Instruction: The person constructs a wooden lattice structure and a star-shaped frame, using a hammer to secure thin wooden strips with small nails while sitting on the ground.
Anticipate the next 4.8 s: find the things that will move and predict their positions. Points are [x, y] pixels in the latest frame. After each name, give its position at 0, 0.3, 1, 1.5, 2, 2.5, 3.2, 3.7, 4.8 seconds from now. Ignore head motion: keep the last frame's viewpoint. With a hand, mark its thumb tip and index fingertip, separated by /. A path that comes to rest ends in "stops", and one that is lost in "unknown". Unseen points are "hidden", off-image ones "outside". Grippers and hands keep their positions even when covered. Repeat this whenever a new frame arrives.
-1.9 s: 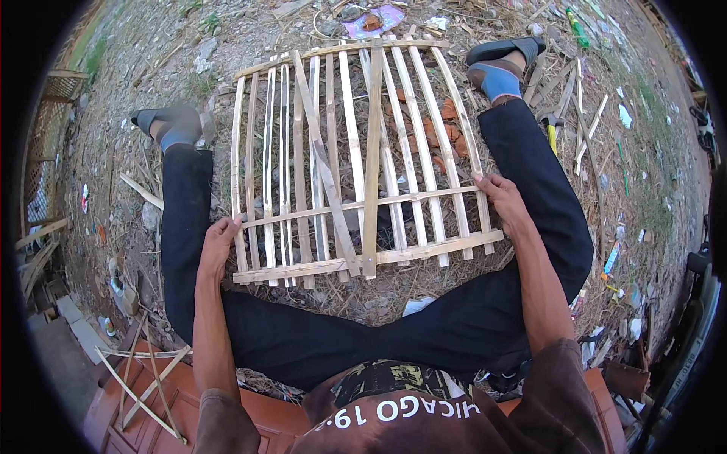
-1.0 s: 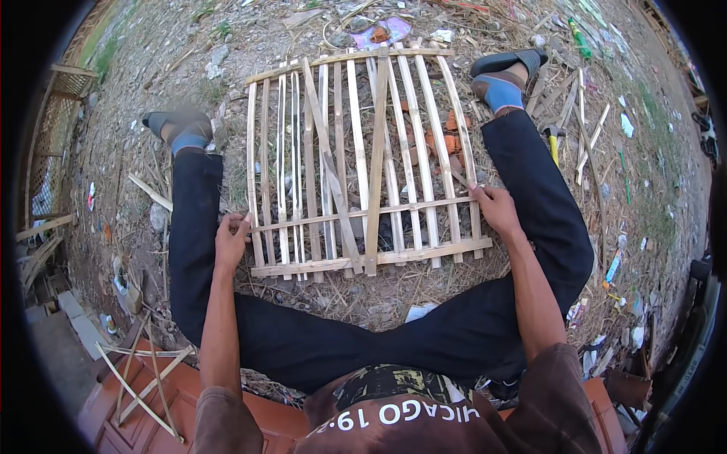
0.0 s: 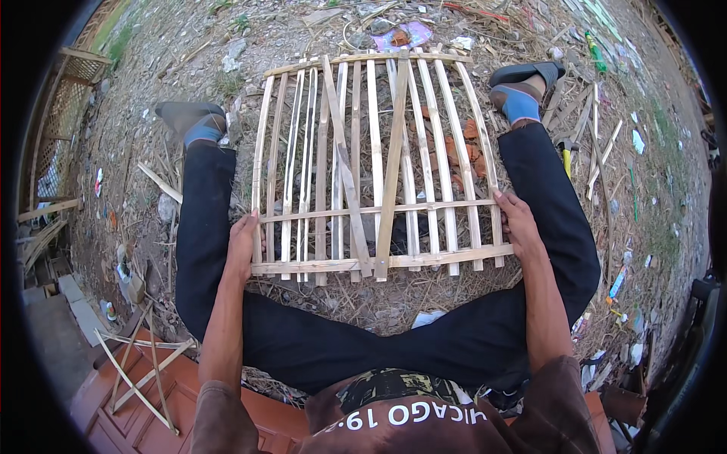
wooden slat lattice panel: [376, 162] [371, 135] [358, 23] [358, 57] [371, 95] [372, 122] [372, 136] stops
left hand: [254, 211]/[264, 221] [237, 192]/[247, 204] [190, 21]/[201, 31] [211, 51]/[221, 65] [252, 112]/[261, 128] [276, 152]/[280, 163] [275, 167]/[277, 181] [289, 200]/[276, 182] [330, 292]/[344, 281]
right hand: [496, 191]/[491, 205] [502, 170]/[495, 179] [546, 5]/[543, 23] [534, 30]/[525, 39] [519, 92]/[509, 93] [502, 127]/[496, 134] [495, 145]/[496, 159] [479, 161]/[477, 151] [438, 287]/[426, 270]

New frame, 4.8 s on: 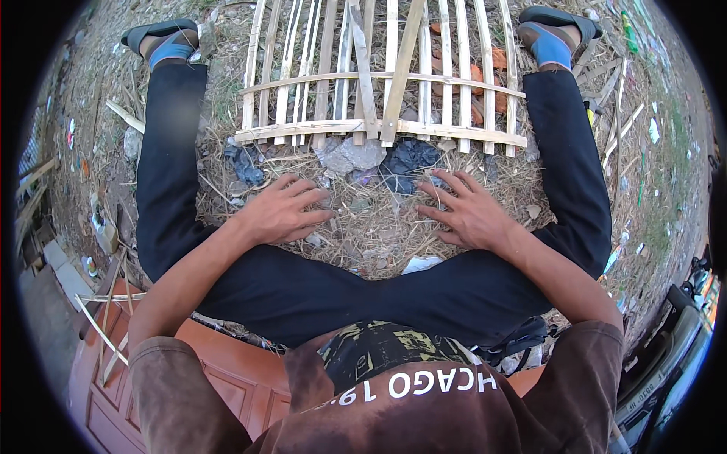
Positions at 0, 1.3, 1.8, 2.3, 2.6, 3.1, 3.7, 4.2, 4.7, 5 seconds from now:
left hand: [311, 227]/[327, 214] [413, 237]/[433, 217] [405, 232]/[421, 216] [419, 259]/[454, 218] [410, 220]/[420, 217] [342, 204]/[355, 197] [421, 228]/[446, 215] [384, 249]/[387, 236] [346, 242]/[348, 234] [375, 154]/[386, 128]
right hand: [436, 229]/[424, 207] [456, 219]/[444, 199] [464, 229]/[466, 219] [442, 271]/[428, 241] [456, 258]/[451, 230] [450, 245]/[461, 218] [359, 284]/[366, 249] [362, 290]/[361, 269] [382, 281]/[367, 250] [468, 188]/[475, 151]

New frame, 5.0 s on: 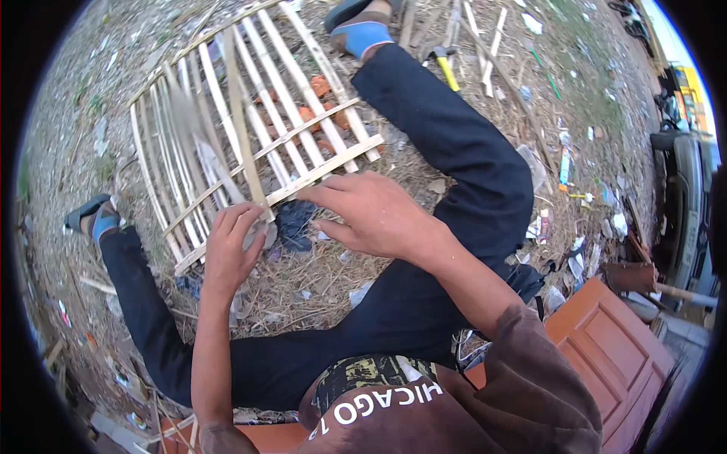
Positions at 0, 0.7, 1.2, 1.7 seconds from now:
left hand: [264, 235]/[258, 212] [234, 157]/[235, 135] [461, 102]/[465, 90] [406, 95]/[406, 85]
right hand: [327, 222]/[312, 191] [508, 164]/[505, 154] [501, 167]/[499, 162] [513, 167]/[511, 168]

